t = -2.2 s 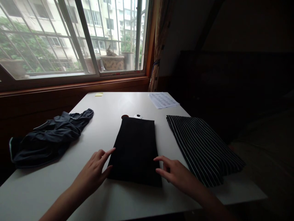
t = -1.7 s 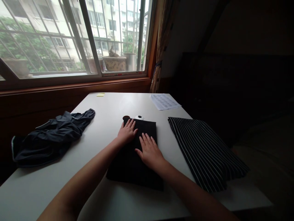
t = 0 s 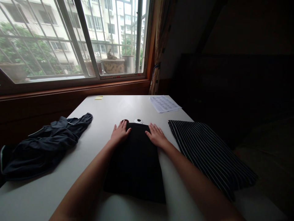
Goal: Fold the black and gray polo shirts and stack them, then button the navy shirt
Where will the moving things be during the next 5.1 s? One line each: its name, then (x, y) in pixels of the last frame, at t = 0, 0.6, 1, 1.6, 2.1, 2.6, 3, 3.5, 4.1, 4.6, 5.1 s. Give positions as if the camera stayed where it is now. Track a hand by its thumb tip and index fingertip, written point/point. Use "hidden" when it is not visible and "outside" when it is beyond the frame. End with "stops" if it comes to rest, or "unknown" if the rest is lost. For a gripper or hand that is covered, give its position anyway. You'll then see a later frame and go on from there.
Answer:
left hand: (131, 129)/(127, 121) (117, 128)/(116, 122) (122, 132)/(122, 123) (121, 132)/(123, 125) (118, 129)/(121, 124) (117, 128)/(120, 124) (117, 128)/(120, 124) (118, 128)/(120, 125) (118, 129)/(121, 125) (119, 129)/(121, 126) (122, 131)/(123, 125)
right hand: (146, 132)/(149, 125) (153, 130)/(155, 125) stops

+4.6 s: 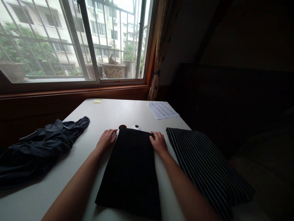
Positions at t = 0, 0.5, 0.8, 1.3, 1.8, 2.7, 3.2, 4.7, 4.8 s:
folded black polo shirt: (131, 169) (131, 169) (131, 169) (131, 169) (139, 167) (143, 171) (142, 170) (209, 165) (209, 165)
left hand: (116, 135)/(118, 131) (119, 137)/(120, 130) (120, 139)/(121, 130) (121, 136)/(122, 129) unknown
right hand: (151, 137)/(151, 133) (150, 137)/(150, 131) (150, 138)/(152, 130) (129, 199)/(128, 179) (152, 210)/(142, 194) (174, 171)/(179, 159) (171, 165)/(174, 155) (244, 181)/(238, 172) (245, 182)/(239, 172)

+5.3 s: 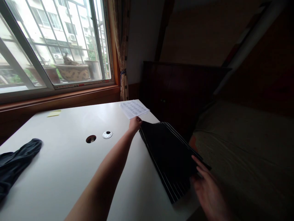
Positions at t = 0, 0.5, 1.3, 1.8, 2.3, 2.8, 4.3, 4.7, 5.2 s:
left hand: (141, 122)/(141, 121) (158, 155)/(160, 150) (163, 179)/(160, 178) (166, 189)/(167, 175) (158, 179)/(163, 170) (161, 171)/(163, 169) (173, 185)/(170, 183) (173, 164)/(170, 153) (158, 154)/(153, 141)
right hand: (196, 165)/(192, 156) (204, 155)/(204, 152) (162, 127)/(164, 128) (161, 124)/(161, 123) (168, 134)/(168, 130) (182, 144)/(178, 134) (191, 153)/(187, 146) (164, 135)/(161, 128) (158, 131)/(160, 126)

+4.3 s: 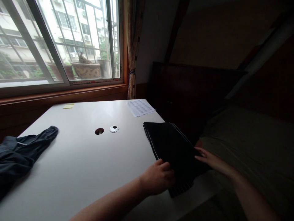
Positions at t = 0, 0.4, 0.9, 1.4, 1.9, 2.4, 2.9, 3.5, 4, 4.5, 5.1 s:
left hand: (173, 179)/(171, 178) (175, 161)/(174, 151) (161, 151)/(157, 138) (169, 187)/(171, 168) (167, 191)/(172, 174) (167, 192)/(171, 174) (136, 191)/(145, 175) (115, 181)/(122, 167) stops
right hand: (195, 154)/(191, 147) (169, 134)/(166, 128) (162, 130)/(164, 126) (143, 132)/(142, 125) (157, 127)/(157, 123) (158, 123)/(158, 118) (140, 135)/(140, 127) (158, 135)/(161, 128) (170, 142)/(173, 135) (177, 152)/(179, 142) (146, 174)/(144, 157)

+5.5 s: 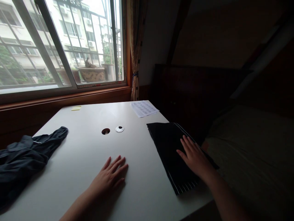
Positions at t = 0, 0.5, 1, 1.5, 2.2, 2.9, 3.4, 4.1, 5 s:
gray polo shirt: (26, 153) (26, 153) (26, 153) (26, 153) (26, 153) (26, 153) (3, 170) (21, 177) (108, 170)
right hand: (177, 152)/(178, 141) (174, 136)/(176, 128) (168, 134)/(171, 129) (172, 140)/(173, 133) (172, 141)/(173, 132) (143, 157)/(143, 143) (133, 172)/(131, 156) (133, 172)/(130, 156) (153, 158)/(143, 151)

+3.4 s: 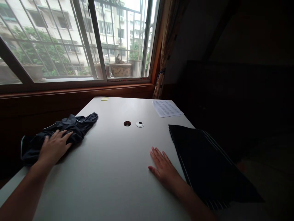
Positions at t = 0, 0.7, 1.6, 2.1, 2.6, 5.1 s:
gray polo shirt: (63, 135) (81, 142) (133, 158) (132, 160) (129, 161) (129, 135)
left hand: (71, 140)/(72, 133) (112, 151)/(115, 149) (99, 169)/(103, 152) (89, 175)/(90, 166) (82, 172)/(84, 169) (102, 126)/(101, 118)
right hand: (150, 167)/(149, 152) (150, 167)/(149, 152) (174, 160)/(164, 151) (171, 167)/(161, 152) (144, 146)/(135, 144) (156, 135)/(157, 135)

